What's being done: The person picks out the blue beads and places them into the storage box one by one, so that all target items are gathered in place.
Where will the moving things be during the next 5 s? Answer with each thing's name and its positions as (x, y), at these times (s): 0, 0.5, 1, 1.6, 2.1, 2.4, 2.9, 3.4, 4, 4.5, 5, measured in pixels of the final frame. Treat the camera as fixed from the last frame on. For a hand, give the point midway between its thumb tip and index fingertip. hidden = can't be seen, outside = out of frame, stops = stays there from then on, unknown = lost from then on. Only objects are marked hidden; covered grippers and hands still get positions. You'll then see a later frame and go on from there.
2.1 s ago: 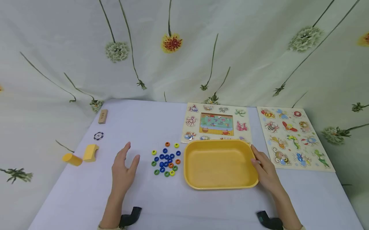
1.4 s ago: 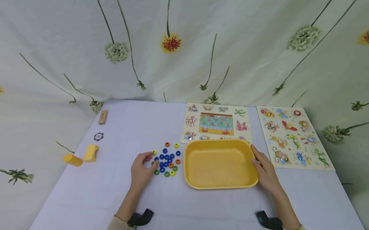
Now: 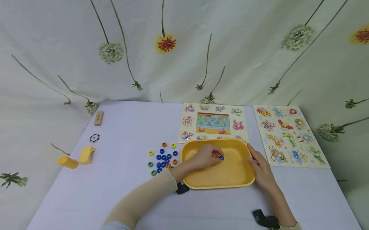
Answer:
blue bead: (162, 151) (162, 151) (162, 151) (162, 151) (162, 149) (182, 144) (216, 156) (218, 162) stops
left hand: (215, 158) (216, 161) (175, 145) (156, 148) (158, 147) (178, 144) (210, 157) (212, 161) (166, 145) (150, 151) (152, 154)

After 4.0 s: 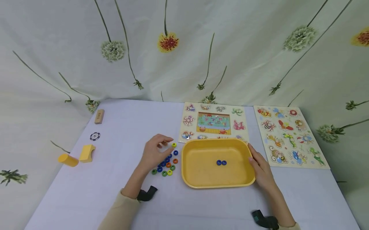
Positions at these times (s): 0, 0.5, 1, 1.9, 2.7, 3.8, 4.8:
blue bead: (159, 156) (159, 156) (159, 156) (203, 154) (217, 161) (218, 164) (218, 164)
blue bead: (164, 157) (164, 157) (164, 157) (164, 157) (164, 157) (164, 157) (188, 146)
left hand: (167, 144) (151, 150) (153, 154) (196, 154) (209, 160) (157, 152) (182, 146)

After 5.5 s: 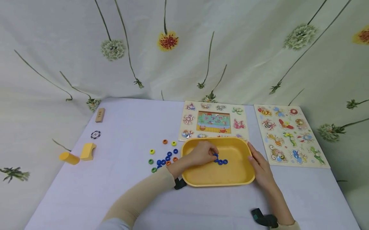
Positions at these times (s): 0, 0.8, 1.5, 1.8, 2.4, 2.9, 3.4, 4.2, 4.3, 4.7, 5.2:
blue bead: (176, 151) (176, 151) (176, 151) (175, 151) (178, 144) (210, 156) (214, 160) stops
left hand: (210, 156) (209, 157) (165, 145) (169, 149) (173, 143) (203, 156) (208, 160) (166, 145) (162, 145) (163, 148) (164, 152)

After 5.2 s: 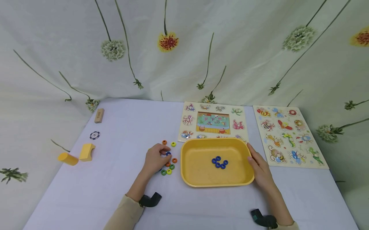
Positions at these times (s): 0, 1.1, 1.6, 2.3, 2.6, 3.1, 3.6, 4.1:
blue bead: (168, 153) (209, 158) (214, 162) stops
blue bead: (159, 163) (159, 163) (159, 163) (159, 163) (159, 163) (159, 162) (184, 152) (210, 156)
left hand: (164, 152) (203, 160) (208, 161) (150, 152) (150, 158) (153, 161) (177, 154) (203, 157)

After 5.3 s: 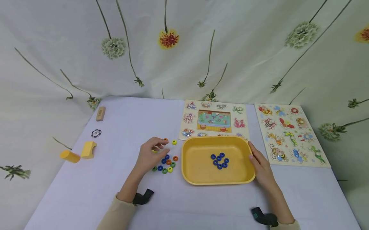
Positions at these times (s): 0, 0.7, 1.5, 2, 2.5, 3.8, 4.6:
blue bead: (167, 157) (167, 156) (195, 151) (209, 158) (212, 161) stops
blue bead: (164, 161) (164, 161) (164, 161) (164, 161) (164, 161) (163, 160) (209, 151)
left hand: (163, 147) (163, 155) (190, 152) (203, 158) (200, 156) (158, 159) (202, 152)

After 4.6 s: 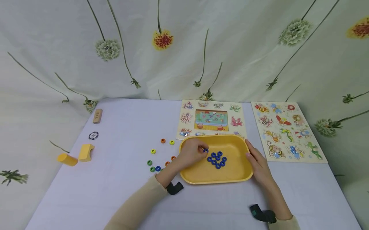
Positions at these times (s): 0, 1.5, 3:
blue bead: (158, 169) (158, 169) (201, 153)
left hand: (200, 151) (148, 161) (195, 153)

